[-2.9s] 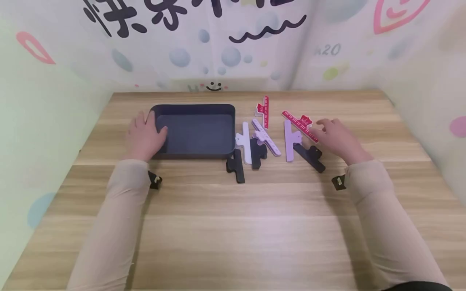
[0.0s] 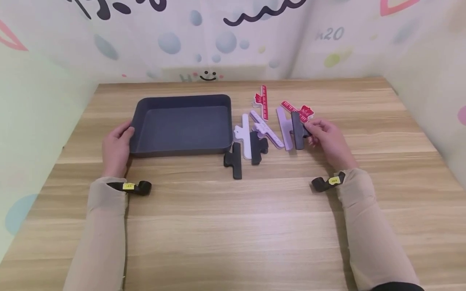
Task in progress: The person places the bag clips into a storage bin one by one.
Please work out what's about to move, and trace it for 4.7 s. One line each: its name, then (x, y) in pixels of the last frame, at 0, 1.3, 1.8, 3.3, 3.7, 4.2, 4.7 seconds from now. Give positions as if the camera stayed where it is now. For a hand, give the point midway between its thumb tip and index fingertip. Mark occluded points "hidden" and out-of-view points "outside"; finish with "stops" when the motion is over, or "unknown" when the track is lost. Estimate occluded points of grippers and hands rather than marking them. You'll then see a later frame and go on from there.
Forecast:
black bag clip: (299, 130) (280, 125) (272, 122) (227, 114) (218, 122) (215, 127) (215, 129)
right hand: (305, 127) (288, 122) (280, 119) (234, 109) (226, 115) (223, 121) (222, 123)

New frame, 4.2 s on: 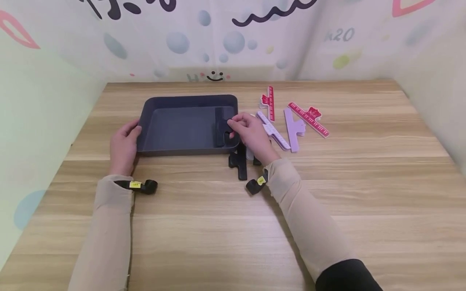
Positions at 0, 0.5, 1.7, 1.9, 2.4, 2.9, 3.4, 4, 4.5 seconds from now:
black bag clip: (221, 127) (221, 129) (221, 131) (225, 132) stops

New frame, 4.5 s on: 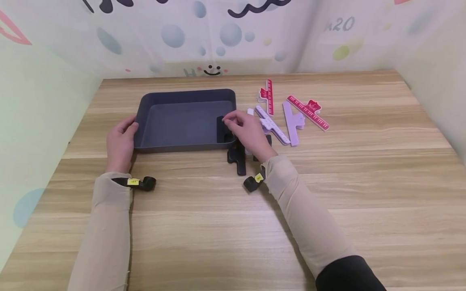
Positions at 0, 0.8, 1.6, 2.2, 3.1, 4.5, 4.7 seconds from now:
red and white bag clip: (309, 112) (309, 112) (309, 112) (309, 112) (305, 111) (300, 117) (298, 116)
right hand: (224, 120) (243, 107) (277, 99) (301, 96) (315, 104) (305, 110) (303, 109)

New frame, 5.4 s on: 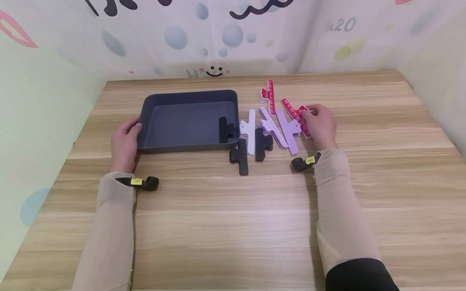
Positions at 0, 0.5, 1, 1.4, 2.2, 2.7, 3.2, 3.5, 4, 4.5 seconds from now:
red and white bag clip: (298, 117) (303, 110) (304, 101) (295, 103) (281, 101) (261, 103) (236, 114) (223, 122) stops
right hand: (304, 108) (310, 102) (313, 95) (303, 95) (289, 92) (268, 94) (241, 104) (228, 113) (227, 117) (227, 118)

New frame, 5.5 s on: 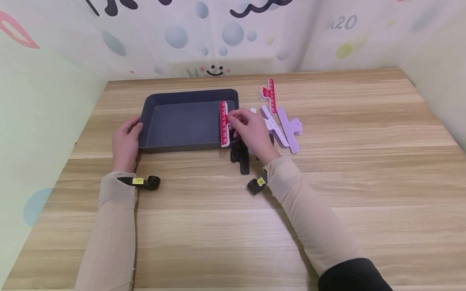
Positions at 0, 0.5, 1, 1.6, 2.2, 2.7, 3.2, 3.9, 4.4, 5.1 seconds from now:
red and white bag clip: (225, 124) (225, 124) (225, 121) (224, 119) (224, 119) (207, 122) stops
right hand: (227, 117) (227, 118) (227, 117) (224, 119) (221, 123) (222, 124) (224, 121) (247, 112) (263, 115) (288, 104)

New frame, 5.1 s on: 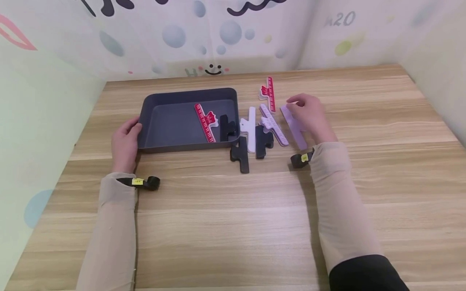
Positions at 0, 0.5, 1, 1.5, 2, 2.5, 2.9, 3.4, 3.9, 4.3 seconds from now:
lilac bag clip: (294, 128) (294, 127) (289, 129) (288, 130) (289, 125) (288, 126) (287, 124) (287, 120) (288, 117) (290, 113)
right hand: (287, 103) (295, 110) (288, 117) (285, 117) (289, 112) (289, 112) (289, 114) (291, 111) (292, 109) (295, 105)

